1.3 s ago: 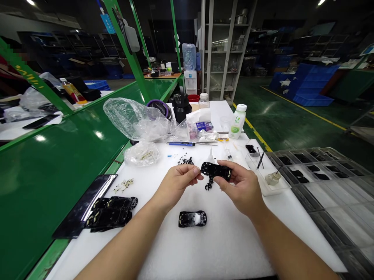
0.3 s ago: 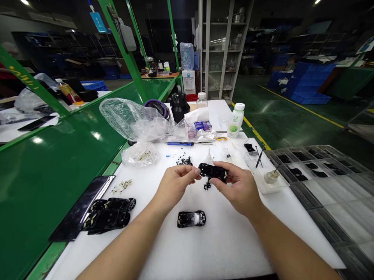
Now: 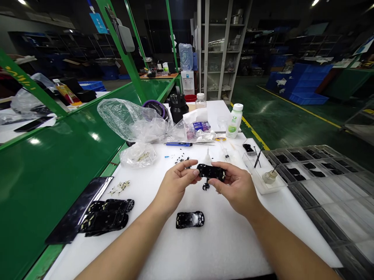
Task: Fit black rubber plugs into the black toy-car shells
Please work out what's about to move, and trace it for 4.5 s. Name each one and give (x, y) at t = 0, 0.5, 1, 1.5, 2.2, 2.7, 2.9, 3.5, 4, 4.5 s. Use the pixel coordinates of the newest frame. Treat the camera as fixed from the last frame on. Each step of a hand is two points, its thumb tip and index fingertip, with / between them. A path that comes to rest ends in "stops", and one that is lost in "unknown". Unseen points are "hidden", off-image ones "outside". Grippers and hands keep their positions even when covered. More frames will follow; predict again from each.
black toy-car shell: (211, 172) (209, 176) (209, 178) (207, 179) (209, 179) (210, 181) (210, 182) (210, 183) (197, 164) (201, 170)
thin metal applicator stick: (274, 169) (274, 170) (273, 170) (235, 187) (206, 186) (202, 198) (193, 202) (286, 168) (273, 170) (273, 170)
left hand: (199, 170)/(198, 163) (198, 172)/(197, 167) (199, 175)/(198, 172) (198, 177)/(196, 175) (198, 178)/(198, 176) (199, 179)/(198, 177) (199, 180)/(197, 177) (200, 178)/(197, 176) (187, 164)/(185, 162) (191, 166)/(190, 166)
right hand: (209, 181)/(210, 166) (275, 164)/(271, 154) (276, 168)/(275, 166) (255, 197)/(254, 193) (209, 197)/(201, 192) (210, 203)/(199, 201) (201, 211)/(187, 208) (296, 166)/(296, 167) (211, 178)/(213, 158) (207, 181)/(208, 164)

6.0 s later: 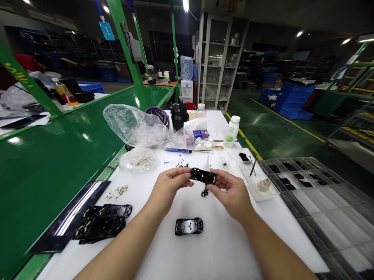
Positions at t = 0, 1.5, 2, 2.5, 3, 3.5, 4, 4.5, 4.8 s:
black toy-car shell: (189, 226) (189, 226) (189, 226) (189, 226) (193, 225) (197, 177) (197, 182) (202, 182) (202, 185)
small white glue bottle: (207, 165) (207, 165) (207, 165) (207, 165) (207, 165) (207, 165) (226, 157) (248, 155) (258, 165)
right hand: (209, 187)/(210, 171) (218, 184)/(213, 180) (216, 182)/(216, 188) (217, 182)/(217, 189) (225, 173)/(222, 176) (218, 172)/(220, 156) (221, 157)/(220, 148) (244, 157)/(241, 152) (259, 158)/(247, 165)

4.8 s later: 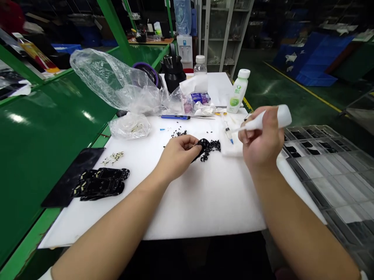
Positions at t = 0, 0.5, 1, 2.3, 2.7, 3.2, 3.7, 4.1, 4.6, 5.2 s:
small white glue bottle: (268, 120) (250, 141) (246, 140) (245, 139) (245, 139) (248, 138) (250, 140) (246, 139) (246, 138) (249, 137)
right hand: (271, 107)/(252, 121) (238, 133)/(228, 139) (233, 133)/(225, 139) (230, 132)/(225, 139) (231, 132)/(225, 139) (237, 128)/(228, 136) (236, 130)/(228, 140) (232, 131)/(227, 139) (232, 130)/(226, 138) (241, 126)/(231, 135)

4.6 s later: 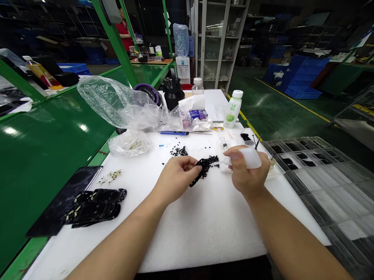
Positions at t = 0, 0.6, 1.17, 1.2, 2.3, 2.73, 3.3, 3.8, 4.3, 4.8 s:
black toy-car shell: (198, 173) (198, 172) (200, 174) (197, 170) (213, 144) (211, 147) (209, 158) (207, 160) stops
small white glue bottle: (244, 159) (247, 158) (212, 142) (211, 142) hidden hidden (205, 147) stops
left hand: (203, 166)/(200, 172) (202, 166)/(199, 171) (203, 171)/(197, 175) (200, 167)/(195, 170) (198, 177)/(203, 181) (185, 154)/(187, 157) (190, 153)/(183, 151) (196, 157)/(189, 156) stops
right hand: (231, 152)/(225, 159) (238, 149)/(230, 156) (208, 145)/(208, 137) (208, 146)/(207, 139) (217, 147)/(216, 144) (214, 149)/(213, 146) (214, 155)/(209, 150) (214, 157)/(207, 152) stops

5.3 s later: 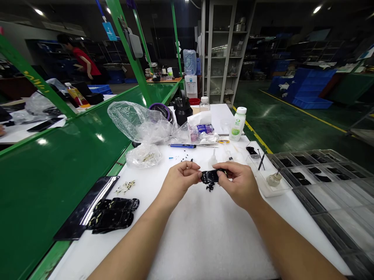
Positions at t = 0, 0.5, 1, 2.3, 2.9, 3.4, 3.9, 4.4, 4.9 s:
black toy-car shell: (213, 176) (213, 176) (214, 177) (214, 178) (215, 184) (215, 178) (212, 180) stops
thin metal applicator stick: (278, 173) (278, 173) (278, 173) (219, 179) hidden hidden (277, 173) stops
right hand: (219, 173)/(212, 169) (217, 172)/(212, 165) (291, 169)/(289, 164) (225, 182)/(221, 180) unknown

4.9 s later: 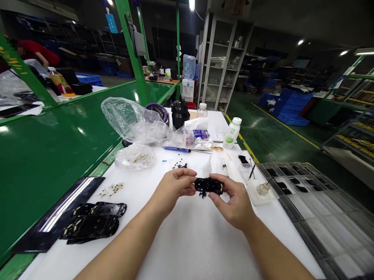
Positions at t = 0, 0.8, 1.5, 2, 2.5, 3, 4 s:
black toy-car shell: (209, 186) (211, 186) (221, 174) (219, 177) (218, 180) (216, 178) (213, 178)
left hand: (198, 177)/(197, 175) (200, 177)/(197, 175) (181, 176)/(182, 180) (172, 184)/(176, 184) (173, 178)/(175, 179) (189, 173)/(187, 182) (203, 172)/(199, 182)
right hand: (212, 195)/(210, 176) (213, 194)/(211, 177) (220, 182)/(222, 167) (219, 184)/(219, 168) (216, 187)/(219, 172) (216, 186)/(218, 171) (212, 188)/(214, 172)

